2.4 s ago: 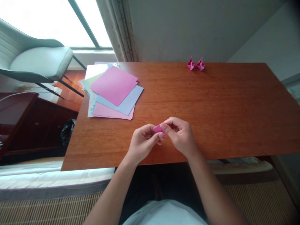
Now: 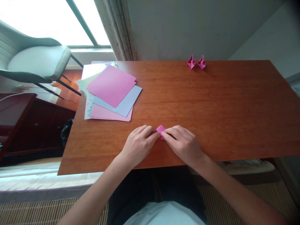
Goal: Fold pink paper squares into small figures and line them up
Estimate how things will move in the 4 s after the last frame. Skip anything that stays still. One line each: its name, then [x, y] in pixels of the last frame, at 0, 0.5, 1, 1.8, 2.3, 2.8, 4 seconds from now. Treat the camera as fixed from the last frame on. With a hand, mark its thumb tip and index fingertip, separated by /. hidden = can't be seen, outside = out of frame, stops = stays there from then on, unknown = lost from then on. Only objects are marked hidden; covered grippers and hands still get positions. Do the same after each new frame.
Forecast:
left hand: [156, 136]/[159, 135] [157, 133]/[159, 134] [160, 129]/[159, 131] [162, 134]/[163, 135] [162, 134]/[162, 136] [162, 130]/[162, 129] [162, 128]/[160, 132]
right hand: [167, 137]/[161, 133] [165, 134]/[163, 134] [167, 131]/[165, 131] [169, 136]/[167, 136] [170, 134]/[168, 135] [169, 130]/[171, 135] [167, 129]/[171, 132]

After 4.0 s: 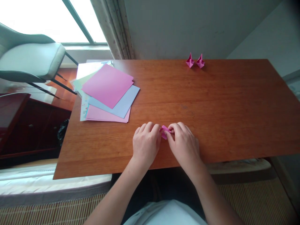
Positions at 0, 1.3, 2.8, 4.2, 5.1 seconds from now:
left hand: [160, 130]/[159, 133] [161, 131]/[161, 128] [157, 142]/[167, 136] [162, 135]/[162, 138] [160, 138]/[162, 138]
right hand: [165, 130]/[169, 133] [165, 134]/[165, 130] [172, 135]/[164, 132] [169, 136]/[167, 138] [169, 138]/[167, 139]

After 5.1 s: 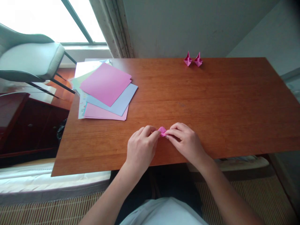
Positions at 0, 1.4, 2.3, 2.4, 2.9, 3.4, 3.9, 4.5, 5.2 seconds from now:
left hand: [158, 135]/[159, 135] [160, 131]/[158, 133] [159, 130]/[157, 131] [159, 130]/[157, 131] [158, 132]/[158, 131] [162, 132]/[157, 131] [163, 132]/[162, 129] [167, 132]/[158, 120] [173, 135]/[169, 137]
right hand: [167, 135]/[165, 136] [166, 131]/[166, 136] [167, 131]/[168, 135] [167, 131]/[167, 132] [166, 134]/[165, 136] [164, 130]/[166, 130] [164, 133]/[165, 136] [166, 129]/[167, 133] [169, 129]/[166, 126]

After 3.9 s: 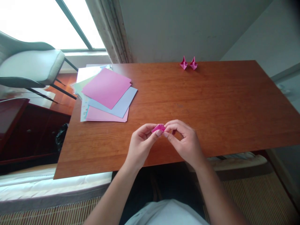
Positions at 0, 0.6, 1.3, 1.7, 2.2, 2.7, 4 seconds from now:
pink origami boat: [159, 129] [163, 130] [165, 129] stops
left hand: [162, 131]/[162, 128] [167, 131]/[158, 120] [172, 134]/[168, 136] [172, 133]/[169, 135] [170, 131]/[168, 134] [168, 129]/[166, 132] [171, 135]/[169, 137]
right hand: [164, 132]/[165, 135] [165, 129]/[167, 132] [168, 128]/[166, 126] [168, 129]/[165, 128] stops

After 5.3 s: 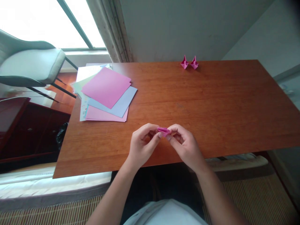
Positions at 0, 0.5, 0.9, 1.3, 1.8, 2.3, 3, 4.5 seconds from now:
pink origami boat: [163, 131] [162, 136] [161, 137] [163, 135] [162, 135] [162, 136] [164, 133] [163, 128]
left hand: [164, 135]/[164, 132] [163, 138]/[162, 137] [158, 138]/[161, 139] [157, 137]/[161, 136] [160, 138]/[162, 137] [158, 138]/[162, 136] [150, 134]/[151, 134] [150, 132]/[154, 126]
right hand: [166, 135]/[166, 136] [164, 140]/[162, 141] [166, 139]/[160, 139] [166, 138]/[161, 135] [165, 139]/[163, 138] [167, 137]/[163, 138] [178, 135]/[177, 137] [174, 132]/[171, 132]

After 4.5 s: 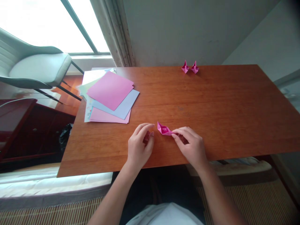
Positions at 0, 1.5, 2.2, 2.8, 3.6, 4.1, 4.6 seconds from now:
pink origami boat: [164, 130] [162, 130] [211, 78] [203, 67] stops
left hand: [151, 134]/[156, 128] [158, 134]/[157, 138] [155, 135]/[158, 138] [155, 135]/[158, 137] [155, 134]/[158, 137] [155, 135]/[158, 138] [119, 108]/[117, 103]
right hand: [175, 135]/[172, 134] [171, 139]/[168, 138] [218, 82]/[217, 84] [207, 70]/[206, 72] [206, 71]/[206, 71] [201, 85]/[200, 86] [180, 103]/[179, 105]

